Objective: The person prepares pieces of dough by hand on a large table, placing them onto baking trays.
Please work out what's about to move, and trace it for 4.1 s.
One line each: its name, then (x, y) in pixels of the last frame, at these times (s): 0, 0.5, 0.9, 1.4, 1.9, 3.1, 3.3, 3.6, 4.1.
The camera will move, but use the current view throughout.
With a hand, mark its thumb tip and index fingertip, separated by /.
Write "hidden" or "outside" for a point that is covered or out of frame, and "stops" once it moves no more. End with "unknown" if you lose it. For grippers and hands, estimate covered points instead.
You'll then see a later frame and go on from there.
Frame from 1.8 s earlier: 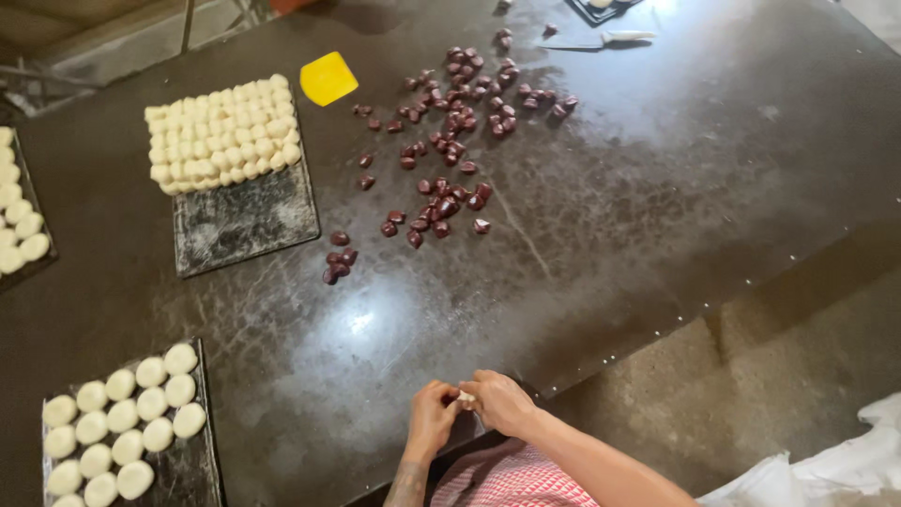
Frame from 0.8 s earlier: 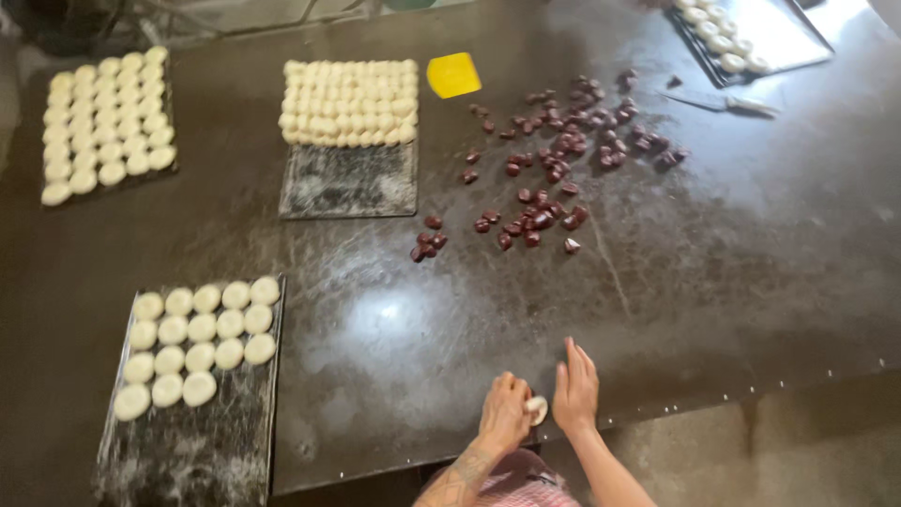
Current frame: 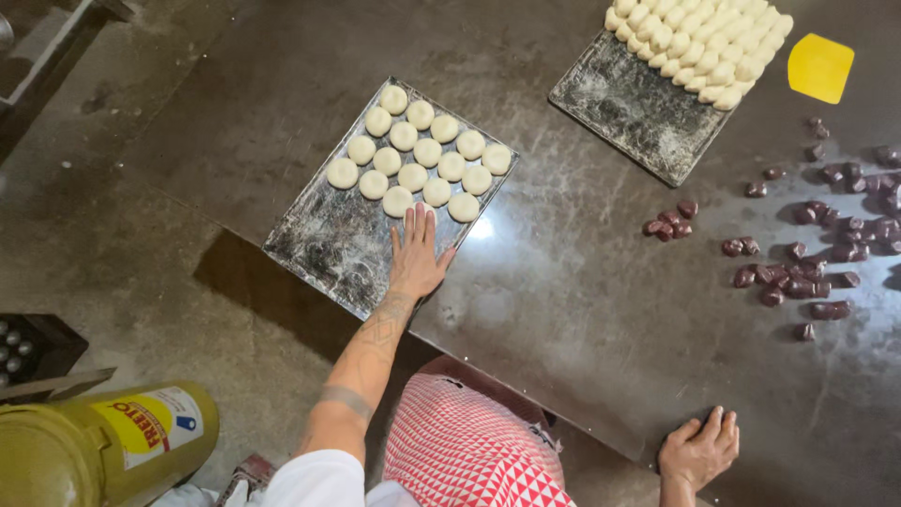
round white dough piece: (424, 215) (420, 213) (417, 228) (400, 194) stops
clump of white dough pieces: hidden hidden hidden hidden hidden (721, 220) (857, 430) (696, 360) (696, 360)
left hand: (448, 244)/(426, 206) (397, 198)/(390, 184) (423, 231)/(409, 218) (456, 230)/(444, 208) (557, 223)/(550, 194) (558, 213)/(551, 188) (558, 209)/(551, 182) (557, 201)/(549, 175) (548, 207)/(542, 177)
right hand: (695, 413)/(720, 403) (700, 408)/(725, 397) (696, 429)/(725, 415) (676, 434)/(706, 422) (653, 298)/(684, 272) (838, 175)/(862, 163) outside (888, 391)/outside (601, 176)/(613, 137)

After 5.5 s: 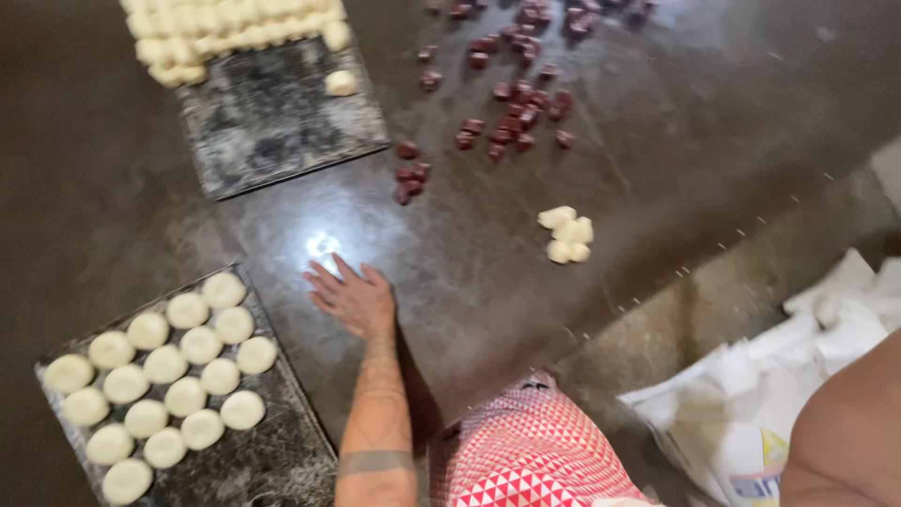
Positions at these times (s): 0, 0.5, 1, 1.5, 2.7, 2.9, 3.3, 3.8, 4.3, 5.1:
clump of white dough pieces: (567, 234) (567, 234) (595, 235) (610, 214) stops
elongated clump of white dough pieces: hidden (666, 192) (642, 183) stops
round white dough piece: hidden hidden (770, 219) (761, 263) (542, 407) (506, 458) (478, 467) (504, 387) (566, 355) (587, 353)
dark red filling chunk: hidden (618, 141) (618, 141) (618, 141) (499, 333) (472, 375) hidden hidden hidden hidden
left hand: (366, 265)/(333, 253) (383, 262)/(351, 248) (647, 252)/(632, 219) (705, 265)/(686, 266) (526, 365)/(513, 361) (510, 402)/(493, 391) (485, 403)/(475, 396) (520, 353)/(510, 359) (548, 356)/(541, 344) (557, 349)/(550, 330)

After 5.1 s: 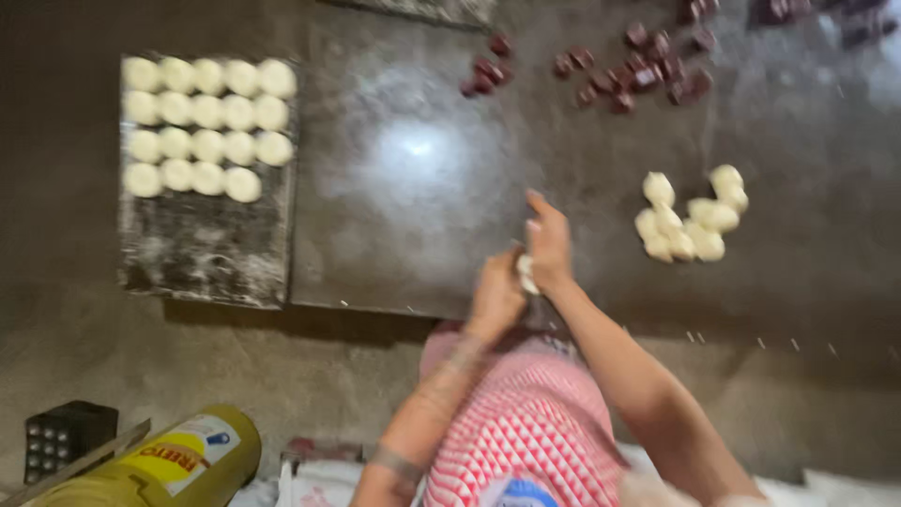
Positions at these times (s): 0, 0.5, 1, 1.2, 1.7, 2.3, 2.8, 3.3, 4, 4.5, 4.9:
clump of white dough pieces: (662, 221) (662, 221) (662, 221) (662, 221) (674, 209) (683, 222) (657, 226) stops
round white dough piece: (527, 273) (352, 219) (289, 168) (280, 161) (276, 185) stops
round white dough piece: hidden hidden hidden hidden hidden outside (675, 222) (504, 282) (347, 306) (239, 308) (338, 294)
dark red filling chunk: hidden hidden hidden hidden hidden (820, 72) (820, 72) (731, 56) (365, 295) (412, 294) (448, 292)
left hand: (514, 273)/(520, 255) (340, 225)/(345, 220) (316, 183)/(277, 159) (282, 167)/(284, 160) (576, 261)/(584, 250) (763, 245)/(773, 212) (632, 250)/(628, 240) (513, 291)/(491, 286) (418, 284)/(405, 273) (335, 276)/(330, 269) (410, 281)/(402, 268)
right hand: (532, 225)/(531, 197) (549, 283)/(552, 269) (516, 266)/(521, 249) (585, 270)/(604, 249) (711, 203)/(718, 190) (867, 236)/(888, 206) (652, 277)/(646, 236) (724, 97)/(721, 62) (396, 293)/(387, 279) (327, 318)/(302, 284) (393, 288)/(402, 278)

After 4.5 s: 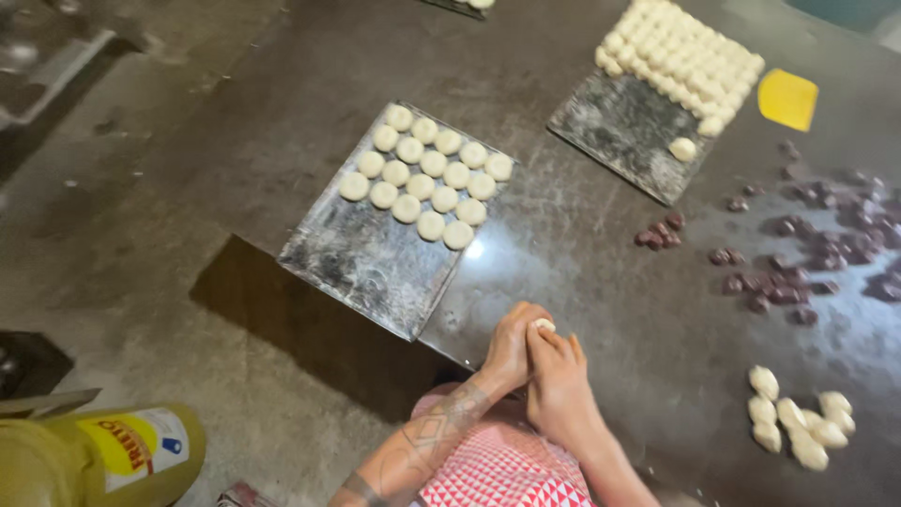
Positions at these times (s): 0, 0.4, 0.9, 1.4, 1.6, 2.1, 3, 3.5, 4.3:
round white dough piece: (542, 328) (591, 351) (662, 394) (661, 374) (652, 380) (662, 383) (508, 307) (348, 185) (361, 197)
round white dough piece: (767, 437) (767, 437) (767, 437) (767, 437) (767, 437) (767, 437) (767, 437) (767, 437) (757, 407)
dark red filling chunk: (630, 372) (655, 384) (686, 397) hidden hidden hidden hidden hidden hidden
left hand: (548, 328)/(546, 320) (597, 358)/(599, 344) (659, 406)/(658, 387) (657, 385)/(648, 351) (646, 386)/(644, 369) (645, 392)/(648, 382) (506, 312)/(505, 298) (388, 206)/(347, 178) (516, 243)/(508, 244)
right hand: (544, 363)/(538, 324) (594, 359)/(604, 353) (680, 406)/(683, 392) (657, 389)/(659, 368) (654, 396)/(656, 370) (691, 331)/(693, 309) (706, 402)/(708, 387) (648, 366)/(653, 352) (752, 389)/(775, 369)

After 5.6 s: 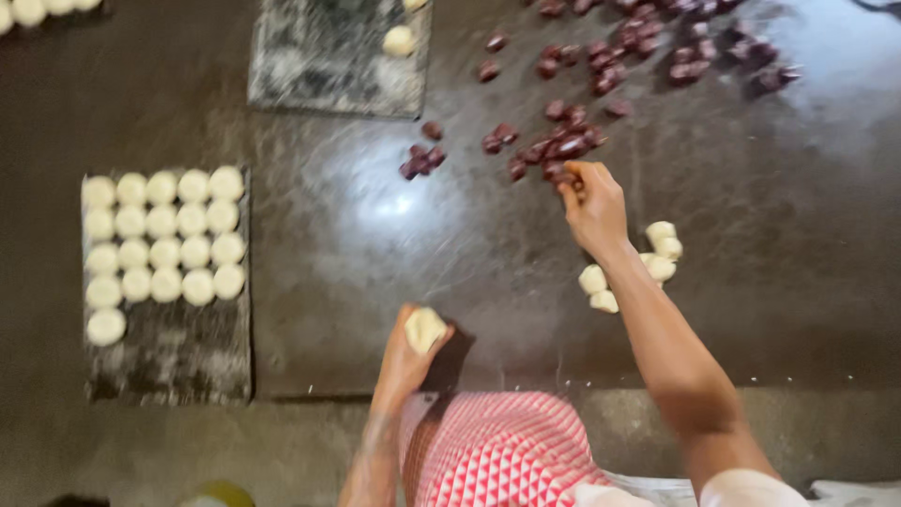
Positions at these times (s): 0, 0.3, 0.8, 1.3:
round white dough piece: (424, 330) (411, 306) (373, 320) (418, 328)
dark red filling chunk: (567, 176) (412, 305) hidden hidden
left hand: (452, 330)/(430, 320) (415, 309)/(405, 296) (362, 322)/(355, 304) (423, 333)/(418, 331)
right hand: (563, 188)/(564, 170) (398, 321)/(394, 314) (349, 338)/(347, 333) (412, 371)/(409, 337)

